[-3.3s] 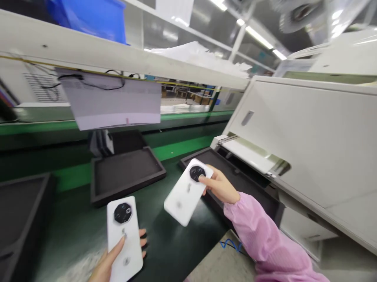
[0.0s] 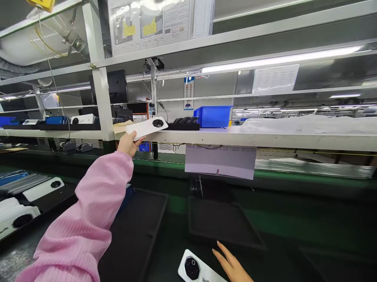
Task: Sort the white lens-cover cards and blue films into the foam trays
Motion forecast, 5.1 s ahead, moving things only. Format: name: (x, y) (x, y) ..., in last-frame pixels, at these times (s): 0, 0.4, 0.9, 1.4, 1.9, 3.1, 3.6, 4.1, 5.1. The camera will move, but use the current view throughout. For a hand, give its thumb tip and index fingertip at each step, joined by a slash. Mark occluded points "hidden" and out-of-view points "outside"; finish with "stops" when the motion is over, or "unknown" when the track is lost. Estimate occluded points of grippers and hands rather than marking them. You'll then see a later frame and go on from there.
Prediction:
stack of white phone back covers: (147, 128) (218, 216) (221, 255) outside outside outside outside outside outside
left hand: (137, 132)/(137, 128) (187, 229)/(200, 225) (194, 250)/(199, 222) outside/(205, 272) outside outside outside outside outside
right hand: outside/(210, 250) (228, 219)/(206, 197) (218, 259)/(207, 236) outside/(195, 273) (226, 268)/(225, 271) (231, 280)/(227, 272) outside/(225, 267) outside/(215, 268) (238, 259)/(234, 255)

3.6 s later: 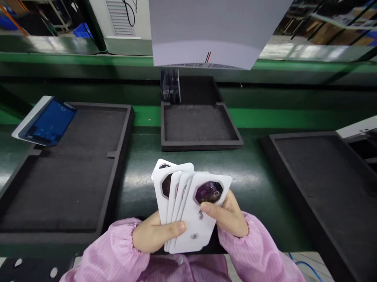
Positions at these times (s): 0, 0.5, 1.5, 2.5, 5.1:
stack of white phone back covers: (191, 210) (189, 234) (187, 198) (187, 195) hidden
left hand: (185, 224)/(198, 219) (199, 247)/(212, 235) (191, 205)/(197, 194) (196, 204)/(200, 192) unknown
right hand: (200, 204)/(192, 186) (203, 217)/(180, 190) (208, 173)/(202, 166) (198, 176)/(191, 170) unknown

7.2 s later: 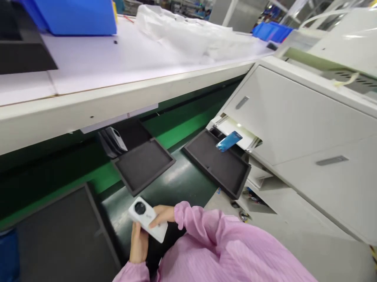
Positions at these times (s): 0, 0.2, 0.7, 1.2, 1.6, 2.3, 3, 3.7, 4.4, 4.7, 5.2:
stack of white phone back covers: (148, 219) (146, 227) (174, 248) (191, 236) (193, 221) (171, 230) (175, 210) (175, 211) (178, 217) stops
white phone back cover with blue film: (229, 141) (229, 141) (229, 141) (211, 160) (195, 176) hidden hidden hidden hidden hidden hidden
left hand: (139, 217)/(145, 211) (144, 224)/(147, 214) (170, 242)/(168, 226) (186, 230)/(188, 216) (183, 215)/(193, 205) (173, 227)/(173, 216) (182, 222)/(177, 209) (175, 221)/(173, 209) (181, 219)/(180, 213) (182, 221)/(182, 214) (183, 222)/(183, 215)
right hand: (148, 230)/(149, 225) (153, 242)/(149, 236) (210, 182)/(207, 178) unknown

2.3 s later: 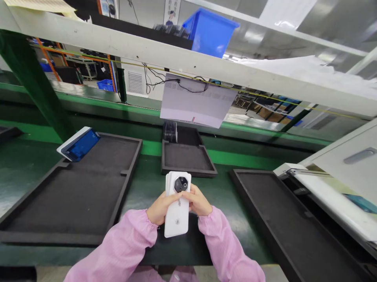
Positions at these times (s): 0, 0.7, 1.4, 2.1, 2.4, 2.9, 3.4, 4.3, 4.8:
stack of white phone back covers: (177, 204) (194, 193) (194, 192) (195, 198) (196, 199) (196, 199) (192, 194) (180, 188) (176, 187)
white phone back cover: hidden hidden hidden hidden hidden hidden hidden (215, 171) (182, 128)
left hand: (185, 193)/(189, 191) (194, 205)/(196, 195) (188, 197)/(191, 192) (195, 205)/(197, 202) (195, 207)/(198, 204) (196, 209)/(199, 205) (193, 204)/(196, 201) (185, 193)/(186, 189) (177, 191)/(179, 191)
right hand: (180, 192)/(179, 189) (197, 184)/(195, 180) (202, 186)/(197, 179) (203, 184)/(198, 172) (208, 184)/(199, 172) (211, 182)/(203, 172) (210, 183)/(217, 177) (219, 173)/(216, 173) (180, 129)/(181, 130)

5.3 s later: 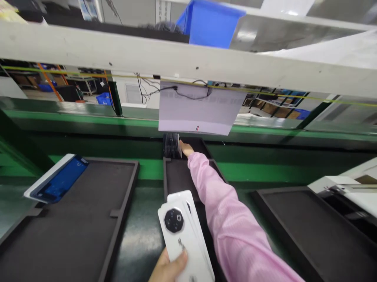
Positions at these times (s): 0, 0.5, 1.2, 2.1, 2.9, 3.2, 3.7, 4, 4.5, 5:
stack of white phone back covers: (186, 239) (199, 252) (211, 245) (208, 249) (207, 246) (200, 265) (200, 256) (196, 249) (189, 239) (196, 242)
left hand: (187, 248)/(191, 241) (204, 257)/(207, 247) (202, 245)/(200, 231) (203, 246)/(198, 231) (212, 266)/(192, 222) (213, 275)/(213, 254) (210, 280)/(207, 247) (202, 268)/(197, 232) (193, 254)/(187, 223) unknown
right hand: (178, 141)/(178, 141) (207, 237)/(196, 224) (220, 240)/(211, 225) (215, 234)/(206, 233) (206, 242)/(200, 226) (214, 246)/(211, 221) (215, 255)/(207, 242) (217, 249)/(209, 236) (220, 236)/(214, 227) (214, 241)/(207, 227)

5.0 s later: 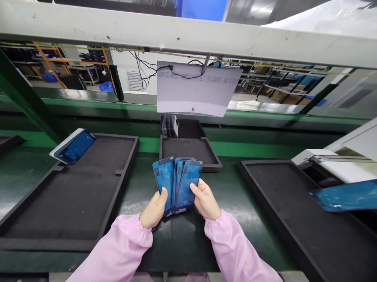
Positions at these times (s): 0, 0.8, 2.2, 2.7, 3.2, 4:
stack of white phone back covers: (176, 186) (180, 184) (172, 194) (184, 203) (189, 198) (181, 200)
right hand: (189, 183)/(187, 178) (181, 189)/(179, 182) (190, 200)/(167, 213) (196, 188)/(198, 180) (199, 187)/(202, 184) (189, 205)/(186, 204)

